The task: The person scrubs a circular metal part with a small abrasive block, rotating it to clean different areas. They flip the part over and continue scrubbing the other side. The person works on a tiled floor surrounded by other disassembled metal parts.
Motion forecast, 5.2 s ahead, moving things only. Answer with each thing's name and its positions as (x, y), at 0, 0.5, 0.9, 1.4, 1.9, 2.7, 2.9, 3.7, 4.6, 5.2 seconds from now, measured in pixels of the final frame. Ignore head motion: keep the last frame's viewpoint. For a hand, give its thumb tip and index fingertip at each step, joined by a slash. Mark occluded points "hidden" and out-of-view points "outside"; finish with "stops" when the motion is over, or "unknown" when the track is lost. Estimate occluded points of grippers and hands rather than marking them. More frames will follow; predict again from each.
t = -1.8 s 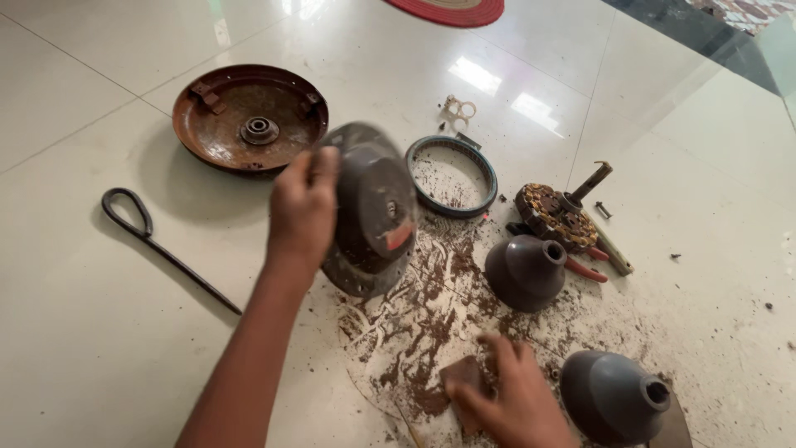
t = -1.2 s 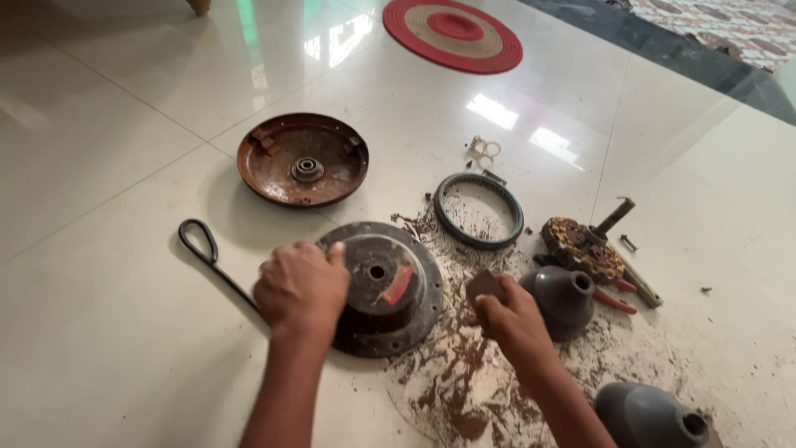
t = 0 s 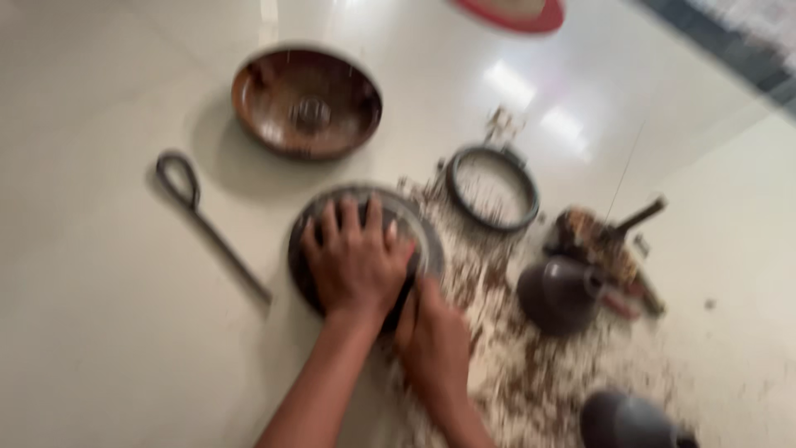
dark round metal fan cover with red label: (366, 256) (365, 255) (366, 258) (369, 259) (371, 249) (374, 253) (374, 252) (375, 251) (380, 248) (377, 259)
small brown abrasive block: (412, 291) (430, 262) (422, 290) (429, 282) (444, 286) (467, 259) (436, 262) (427, 258) (443, 312) (455, 259)
left hand: (400, 230)/(369, 199) (394, 219)/(369, 190) (391, 229)/(372, 197) (394, 226)/(371, 198) (414, 223)/(369, 186) (413, 304)/(381, 195) (399, 311)/(387, 199) (398, 302)/(388, 200) (398, 313)/(395, 207) (414, 305)/(424, 197)
right hand: (423, 283)/(426, 276) (427, 274)/(430, 272) (416, 285)/(418, 274) (421, 287)/(422, 289) (444, 288)/(435, 275) (454, 277)/(459, 263) (433, 276)/(438, 253) (409, 282)/(436, 252) (457, 330)/(446, 325) (454, 276)/(457, 262)

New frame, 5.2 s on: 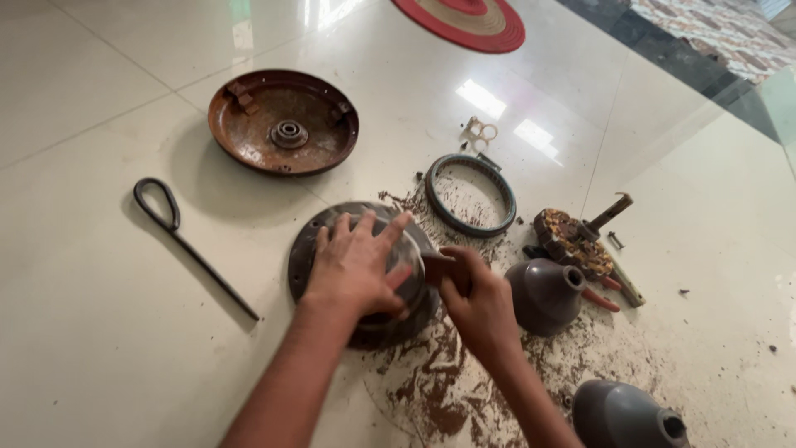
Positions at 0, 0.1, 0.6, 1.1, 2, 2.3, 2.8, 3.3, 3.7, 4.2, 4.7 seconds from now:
dark round metal fan cover with red label: (363, 274) (364, 278) (362, 287) (364, 284) (370, 276) (370, 277) (365, 276) (367, 291) (368, 298) (364, 318) (371, 255)
small brown abrasive block: (439, 268) (441, 299) (417, 288) (418, 261) (422, 277) (424, 287) (421, 257) (430, 284) (423, 266) (421, 306) (426, 253)
left hand: (403, 316)/(405, 210) (393, 319)/(409, 215) (382, 242)/(372, 225) (388, 249)/(378, 226) (382, 241)/(377, 217) (385, 243)/(380, 218) (389, 239)/(379, 217) (396, 254)/(400, 233) (391, 252)/(404, 254) (408, 317)/(358, 272) (397, 251)/(383, 209)
right hand: (440, 284)/(442, 270) (436, 311)/(427, 288) (424, 322)/(431, 281) (428, 301)/(428, 247) (419, 335)/(441, 277) (423, 347)/(437, 278) (430, 322)/(431, 254) (444, 321)/(442, 259) (442, 325)/(431, 260) (426, 330)/(444, 283) (434, 293)/(429, 246)

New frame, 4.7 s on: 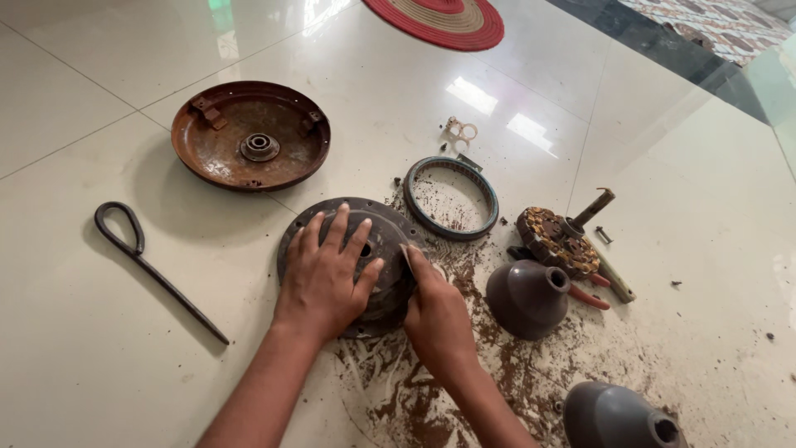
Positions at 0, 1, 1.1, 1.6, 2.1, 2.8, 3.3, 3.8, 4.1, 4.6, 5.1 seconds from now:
dark round metal fan cover with red label: (353, 266) (359, 271) (357, 270) (357, 272) (366, 274) (368, 270) (374, 271) stops
small brown abrasive block: (409, 260) (435, 261) (425, 255) (429, 261) (439, 296) (444, 255) (443, 307) (444, 317) (447, 308) (449, 308) (448, 340)
left hand: (378, 260)/(364, 218) (377, 260)/(361, 221) (377, 262)/(360, 221) (380, 262)/(363, 220) (386, 265)/(374, 225) (389, 259)/(374, 221) stops
right hand: (420, 300)/(412, 253) (458, 287)/(437, 249) (453, 277)/(420, 245) (452, 302)/(426, 256) (461, 321)/(431, 281) (448, 297)/(435, 266) (454, 326)/(433, 296) (455, 358)/(435, 308) (456, 345)/(433, 312) (466, 347)/(447, 310) (461, 357)/(439, 321)

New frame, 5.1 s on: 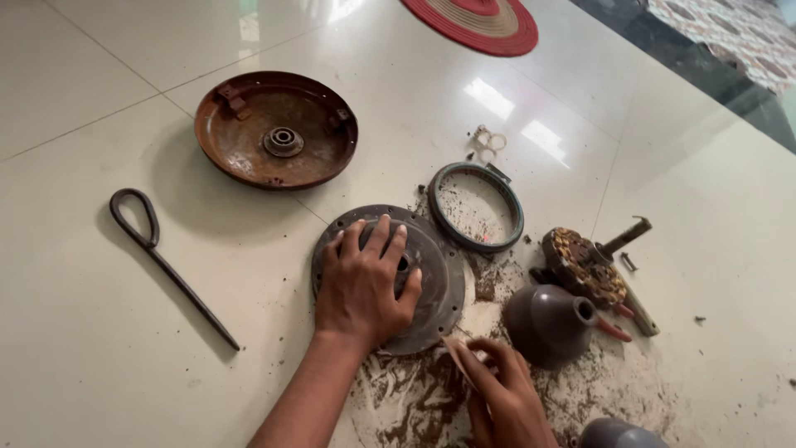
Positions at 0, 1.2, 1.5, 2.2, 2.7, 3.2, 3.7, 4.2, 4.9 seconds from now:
dark round metal fan cover with red label: (388, 279) (358, 264) (361, 259) (365, 255) (366, 253) (370, 250) (380, 266) stops
small brown abrasive block: (456, 356) (410, 329) (396, 329) (433, 301) (431, 302) (413, 307) (463, 305) (463, 275) (451, 284)
left hand: (409, 272)/(393, 228) (396, 307)/(373, 218) (405, 293)/(374, 215) (410, 285)/(371, 211) (413, 278)/(372, 211) (394, 258)/(370, 213) (416, 308)/(378, 225) (406, 320)/(379, 228) (407, 329)/(386, 228)
right hand: (468, 375)/(448, 336) (416, 344)/(407, 311) (411, 356)/(396, 321) (440, 341)/(415, 303) (436, 356)/(416, 300) (418, 322)/(404, 290) (472, 289)/(464, 289) (454, 287)/(453, 287) (451, 281)/(455, 281)

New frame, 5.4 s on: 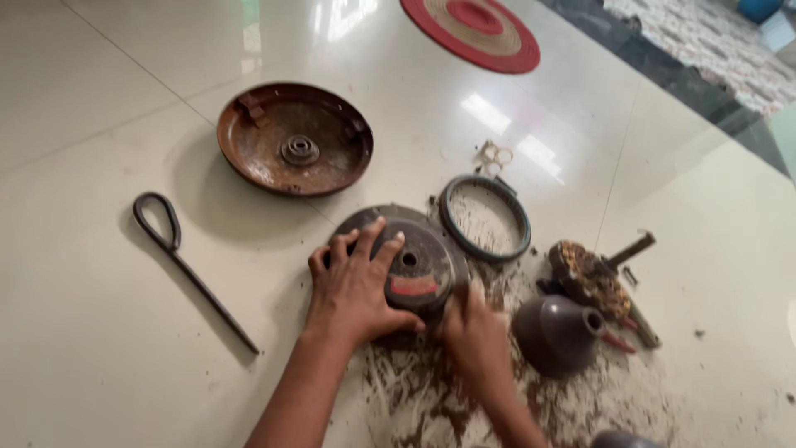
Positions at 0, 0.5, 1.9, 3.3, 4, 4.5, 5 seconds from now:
dark round metal fan cover with red label: (396, 275) (397, 275) (397, 274) (394, 291) (391, 291) (392, 290) (396, 279)
small brown abrasive block: (455, 302) (454, 314) (444, 309) (475, 279) (459, 330) (428, 357) (440, 337)
left hand: (420, 333)/(398, 235) (420, 328)/(398, 237) (416, 339)/(395, 240) (434, 351)/(424, 249) (417, 350)/(417, 254) (417, 346)/(422, 254) (415, 336)/(421, 254)
right hand: (462, 297)/(466, 304) (458, 303)/(463, 323) (448, 301)/(443, 306) (475, 294)/(467, 278) (470, 357)/(451, 333) (436, 367)/(439, 354) (446, 344)/(447, 342)

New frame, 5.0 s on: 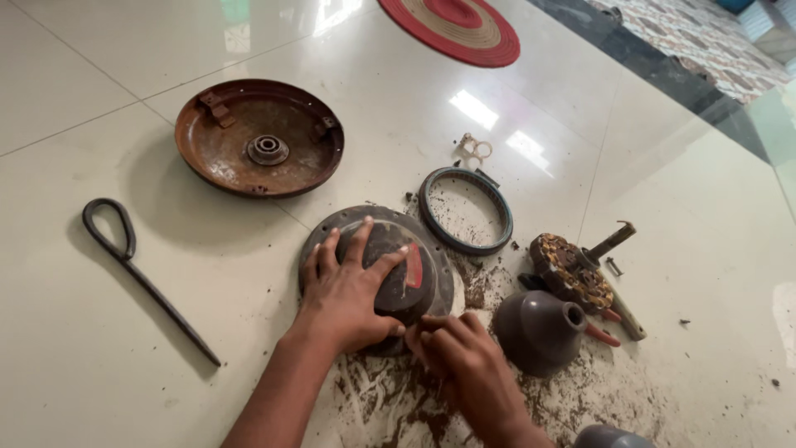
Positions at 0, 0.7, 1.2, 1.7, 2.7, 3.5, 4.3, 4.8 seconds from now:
dark round metal fan cover with red label: (376, 280) (378, 272) (370, 260) (361, 256) (366, 248) (346, 286) stops
small brown abrasive block: (423, 337) (430, 332) (440, 296) (414, 310) (404, 367) (417, 316) (424, 273) (364, 289)
left hand: (397, 337)/(401, 253) (395, 333)/(402, 244) (395, 317)/(393, 230) (381, 311)/(386, 224) (386, 295)/(381, 221) (389, 345)/(391, 252) (383, 338)/(384, 246) (371, 320)/(320, 219)
right hand: (429, 344)/(430, 342) (448, 315)/(442, 319) (446, 288)/(436, 297) (414, 307)/(411, 315) (426, 369)/(410, 330) (438, 312)/(421, 278) (453, 313)/(431, 262) (394, 311)/(372, 269)

